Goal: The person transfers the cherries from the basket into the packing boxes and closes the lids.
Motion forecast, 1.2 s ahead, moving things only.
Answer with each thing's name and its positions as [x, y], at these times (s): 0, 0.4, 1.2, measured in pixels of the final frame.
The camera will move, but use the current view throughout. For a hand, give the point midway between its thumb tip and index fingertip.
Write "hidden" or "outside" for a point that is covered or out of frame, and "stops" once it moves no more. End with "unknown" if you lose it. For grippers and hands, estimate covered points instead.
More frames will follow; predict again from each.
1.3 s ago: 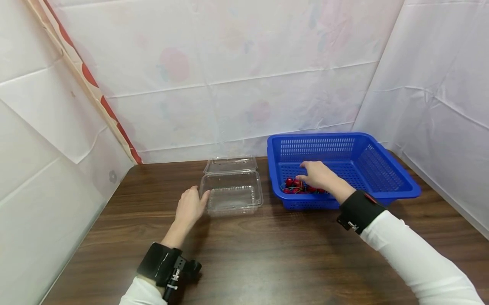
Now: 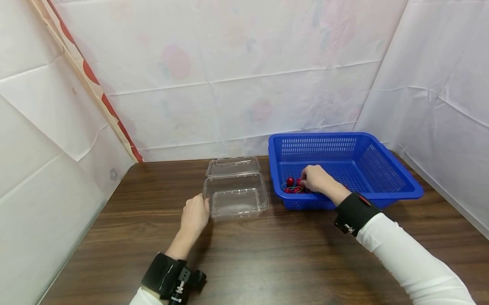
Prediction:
right hand: [296, 182] [299, 183] [303, 175]

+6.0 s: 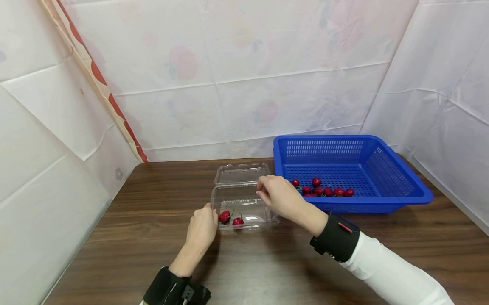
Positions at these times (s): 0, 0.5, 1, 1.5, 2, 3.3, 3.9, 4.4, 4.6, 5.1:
pair of red cherries: hidden hidden hidden hidden [295, 187] [295, 188] [299, 187] [297, 181] [295, 178] [285, 172]
right hand: [252, 193] [269, 178] [281, 174] [287, 179] [289, 189] [293, 186] [297, 179] [296, 176] [294, 175] [284, 175]

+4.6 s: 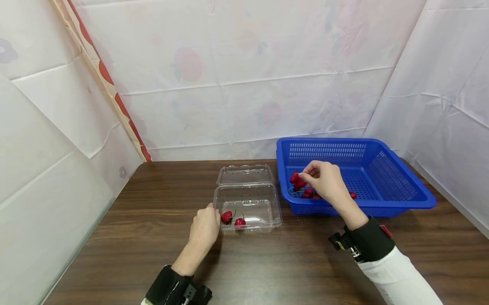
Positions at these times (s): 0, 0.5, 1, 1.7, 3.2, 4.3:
pair of red cherries: [297, 180] [288, 174] [272, 178] [258, 189] [256, 208] [255, 209]
right hand: [297, 176] [287, 176] [271, 185] [254, 199] [253, 213] [251, 216]

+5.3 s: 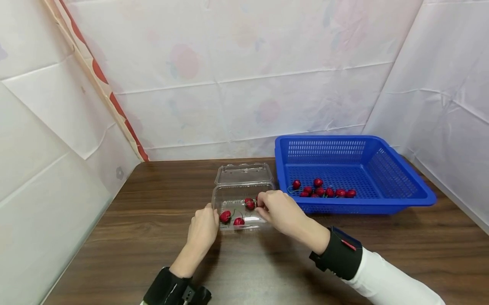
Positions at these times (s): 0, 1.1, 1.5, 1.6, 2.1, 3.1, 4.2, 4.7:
right hand: [252, 211] [275, 191] [286, 188] [288, 188] [299, 189] [306, 197] [308, 200] unknown

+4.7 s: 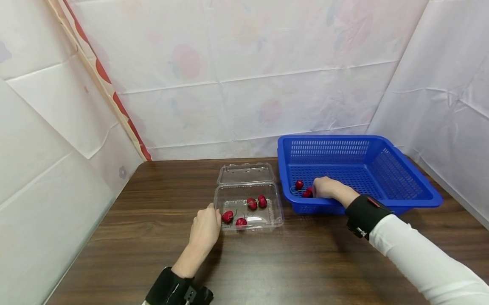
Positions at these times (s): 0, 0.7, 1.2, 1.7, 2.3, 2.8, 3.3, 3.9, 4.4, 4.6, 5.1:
pair of dark red cherries: hidden hidden [322, 193] [320, 190] [314, 181] [301, 177] [287, 181] [268, 199] [263, 207] [262, 211] [260, 215]

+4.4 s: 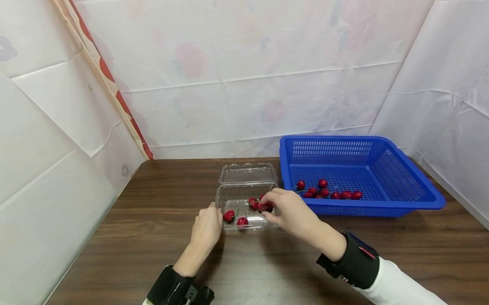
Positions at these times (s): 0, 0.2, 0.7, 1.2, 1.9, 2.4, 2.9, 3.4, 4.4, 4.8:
pair of dark red cherries: [264, 208] [263, 211] [262, 215] [261, 214] [261, 218] [259, 222] [260, 222] [265, 221] stops
right hand: [256, 210] [254, 213] [252, 217] [252, 217] [251, 220] [250, 220] [249, 216] [255, 203] [288, 176] [296, 176]

